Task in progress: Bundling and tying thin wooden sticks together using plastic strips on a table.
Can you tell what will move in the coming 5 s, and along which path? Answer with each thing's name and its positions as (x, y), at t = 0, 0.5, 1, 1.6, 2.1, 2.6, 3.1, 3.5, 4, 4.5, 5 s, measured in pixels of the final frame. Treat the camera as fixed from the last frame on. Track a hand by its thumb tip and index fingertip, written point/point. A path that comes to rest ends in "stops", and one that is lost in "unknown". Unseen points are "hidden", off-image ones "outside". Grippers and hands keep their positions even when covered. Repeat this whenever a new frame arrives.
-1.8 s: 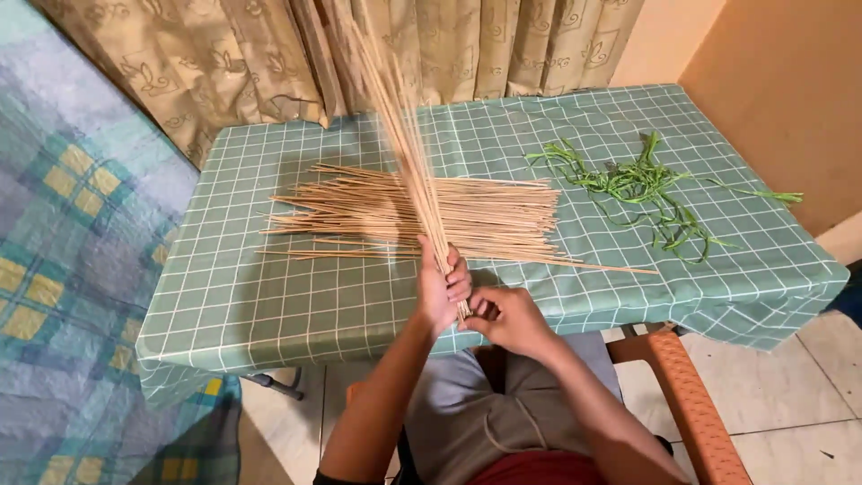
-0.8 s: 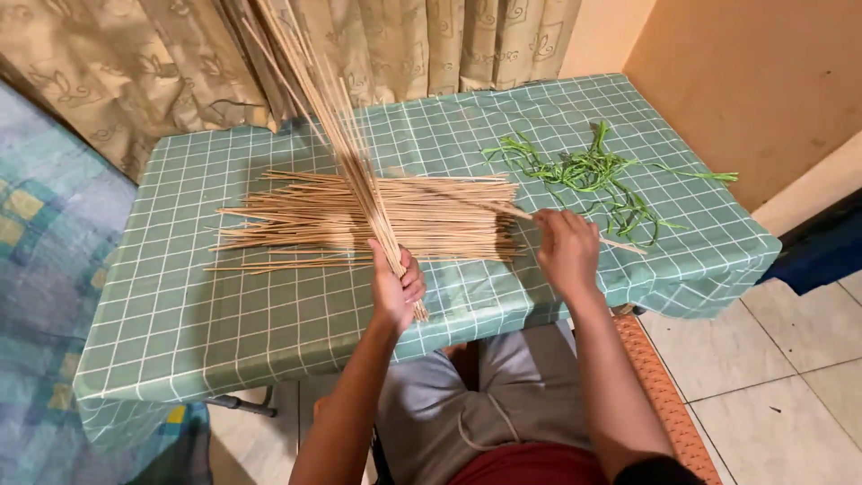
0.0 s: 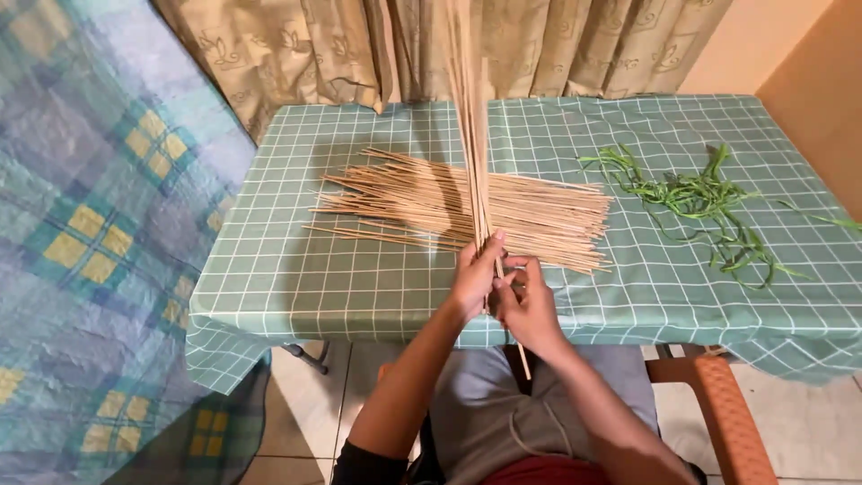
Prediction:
bundle of thin wooden sticks: (474, 162) (432, 165) (459, 163) (448, 166) (456, 166) (459, 164) (468, 166) (441, 166) (457, 163) (455, 161) (451, 160)
thin wooden stick: (486, 222) (455, 231) hidden hidden hidden hidden hidden hidden hidden hidden hidden
left hand: (502, 230)/(502, 245) (464, 218)/(471, 245) (467, 222)/(491, 252) (450, 221)/(478, 254) (477, 224)/(483, 254) (493, 231)/(482, 253) (510, 238)/(499, 253) (485, 226)/(494, 246) (466, 224)/(494, 246) (461, 227)/(494, 249) (452, 224)/(484, 249)
right hand: (499, 281)/(505, 264) (520, 376)/(510, 327) (518, 296)/(533, 254) (560, 242)/(559, 237) (561, 245)/(562, 240) (601, 230)/(592, 213) (500, 293)/(503, 281) (495, 302)/(507, 302) (499, 310)/(506, 298) (500, 313)/(510, 299) (567, 261)/(564, 251)

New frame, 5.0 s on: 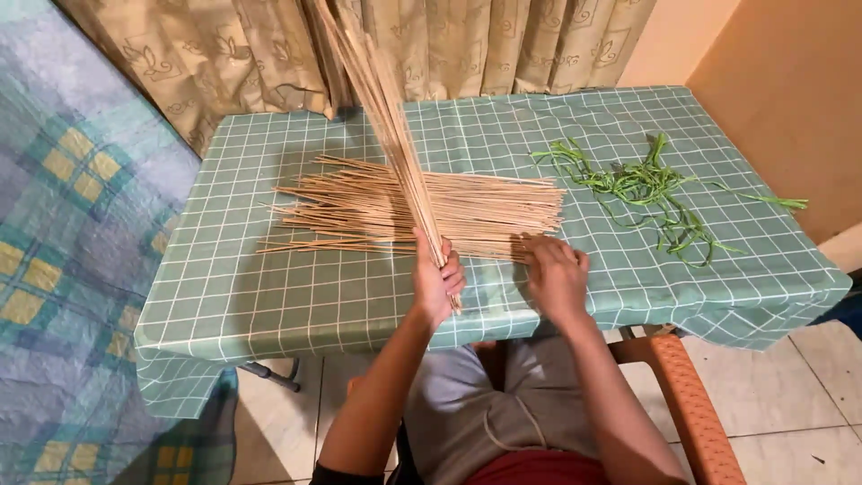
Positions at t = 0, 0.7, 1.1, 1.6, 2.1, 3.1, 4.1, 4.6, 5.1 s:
bundle of thin wooden sticks: (404, 164) (406, 161) (405, 158) (401, 163) (396, 159) (405, 163) (432, 166) (410, 165) (395, 164)
left hand: (410, 229)/(445, 252) (414, 229)/(446, 252) (413, 230)/(444, 255) (410, 230)/(442, 253) (405, 230)/(437, 253) (419, 229)/(450, 251) (431, 227)/(459, 262) (411, 227)/(445, 256) (428, 229)/(449, 251)
right hand: (528, 257)/(524, 247) (553, 249)/(550, 242) (558, 246)/(554, 243) (566, 245)/(558, 238) (589, 230)/(579, 228) (532, 260)/(526, 257) (492, 297)/(495, 280) (546, 254)/(546, 252) (548, 250)/(549, 249)

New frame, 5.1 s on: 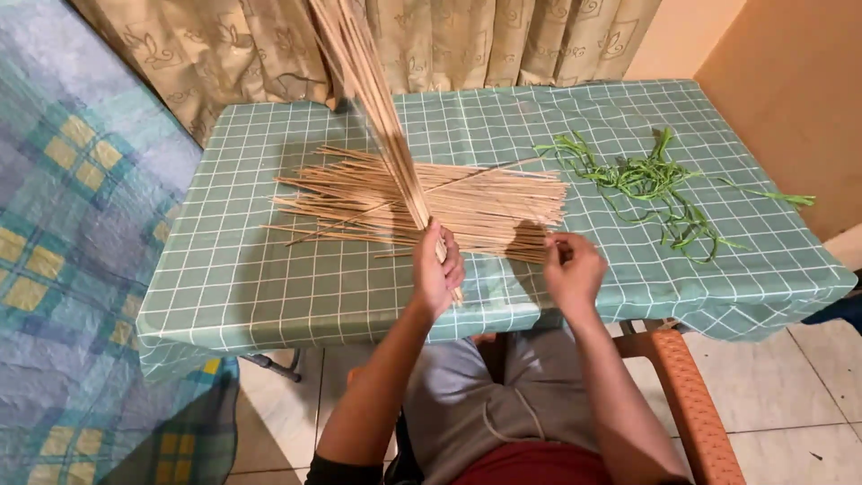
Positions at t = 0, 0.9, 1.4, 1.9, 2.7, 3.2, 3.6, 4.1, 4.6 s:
bundle of thin wooden sticks: (397, 155) (369, 151) (377, 152) (440, 158) (407, 136) (423, 155) (446, 168) (422, 161) (419, 164)
thin wooden stick: hidden hidden (578, 228) (408, 133) hidden hidden hidden hidden hidden
left hand: (430, 220)/(450, 243) (424, 220)/(428, 240) (416, 215)/(428, 242) (469, 217)/(472, 247) (443, 157)/(454, 198) (471, 210)/(477, 245) (435, 219)/(467, 252) (423, 218)/(455, 248) (422, 221)/(455, 246)
right hand: (551, 243)/(551, 242) (631, 242)/(632, 235) (579, 247)/(572, 240) (472, 282)/(475, 274) (526, 320)/(519, 302) (501, 313)/(504, 305) (546, 258)/(545, 254) (540, 253)/(536, 249) (573, 226)/(568, 211)

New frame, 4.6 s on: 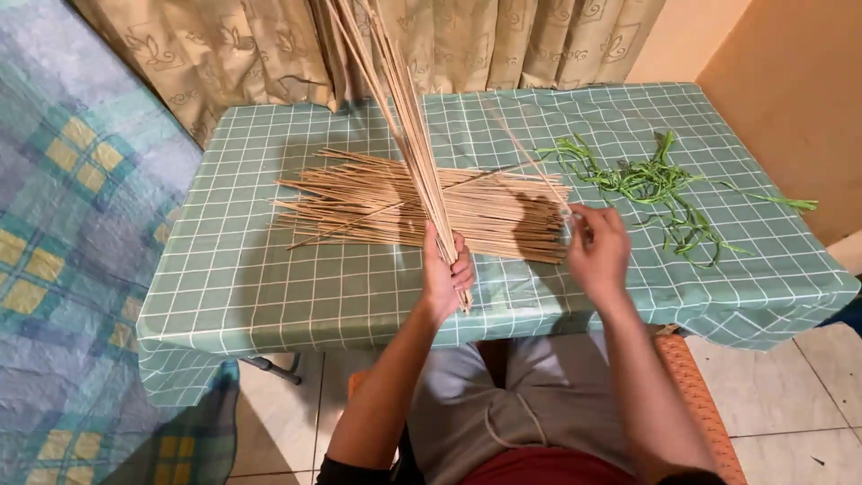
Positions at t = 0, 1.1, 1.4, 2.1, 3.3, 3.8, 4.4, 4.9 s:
bundle of thin wooden sticks: (422, 164) (401, 166) (418, 163) (418, 163) (418, 161) (352, 169) (397, 170) (388, 168)
darker thin wooden stick: (414, 198) (414, 198) (414, 198) (418, 198) (432, 230) (397, 232) hidden hidden
left hand: (424, 221)/(458, 247) (448, 221)/(458, 258) (460, 225)/(465, 265) (416, 227)/(453, 258) (447, 229)/(457, 258) (396, 225)/(421, 245) (444, 225)/(453, 257) (429, 223)/(440, 250)
right hand: (576, 227)/(570, 212) (481, 339)/(483, 320) (470, 324)/(483, 315) (519, 182)/(501, 158) (446, 307)/(450, 301) (457, 374)/(462, 359) (471, 328)/(468, 307) (501, 256)/(502, 229)

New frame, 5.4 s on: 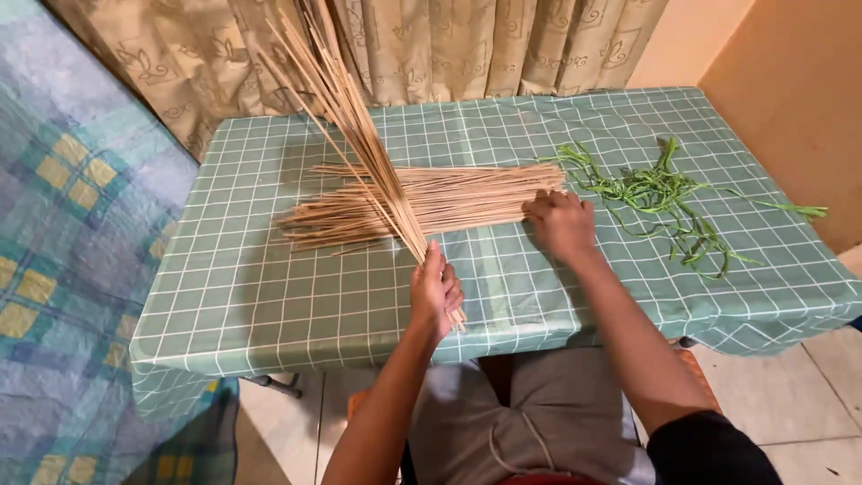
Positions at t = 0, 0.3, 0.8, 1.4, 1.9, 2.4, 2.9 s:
bundle of thin wooden sticks: (388, 186) (391, 182) (418, 175) (448, 181) (405, 191) (439, 185) (416, 181)
thin wooden stick: hidden hidden (510, 108) (459, 240) (428, 227) hidden hidden
left hand: (431, 242)/(441, 271) (436, 241)/(444, 270) (460, 249)/(461, 272) (480, 251)/(488, 283) (442, 241)/(444, 272) (471, 251)/(475, 280) (453, 243)/(454, 267)
right hand: (532, 219)/(528, 209) (553, 224)/(548, 217) (561, 218)/(553, 205) (476, 329)/(485, 313) (475, 411)/(481, 366) (473, 342)/(485, 322) (542, 238)/(540, 235)

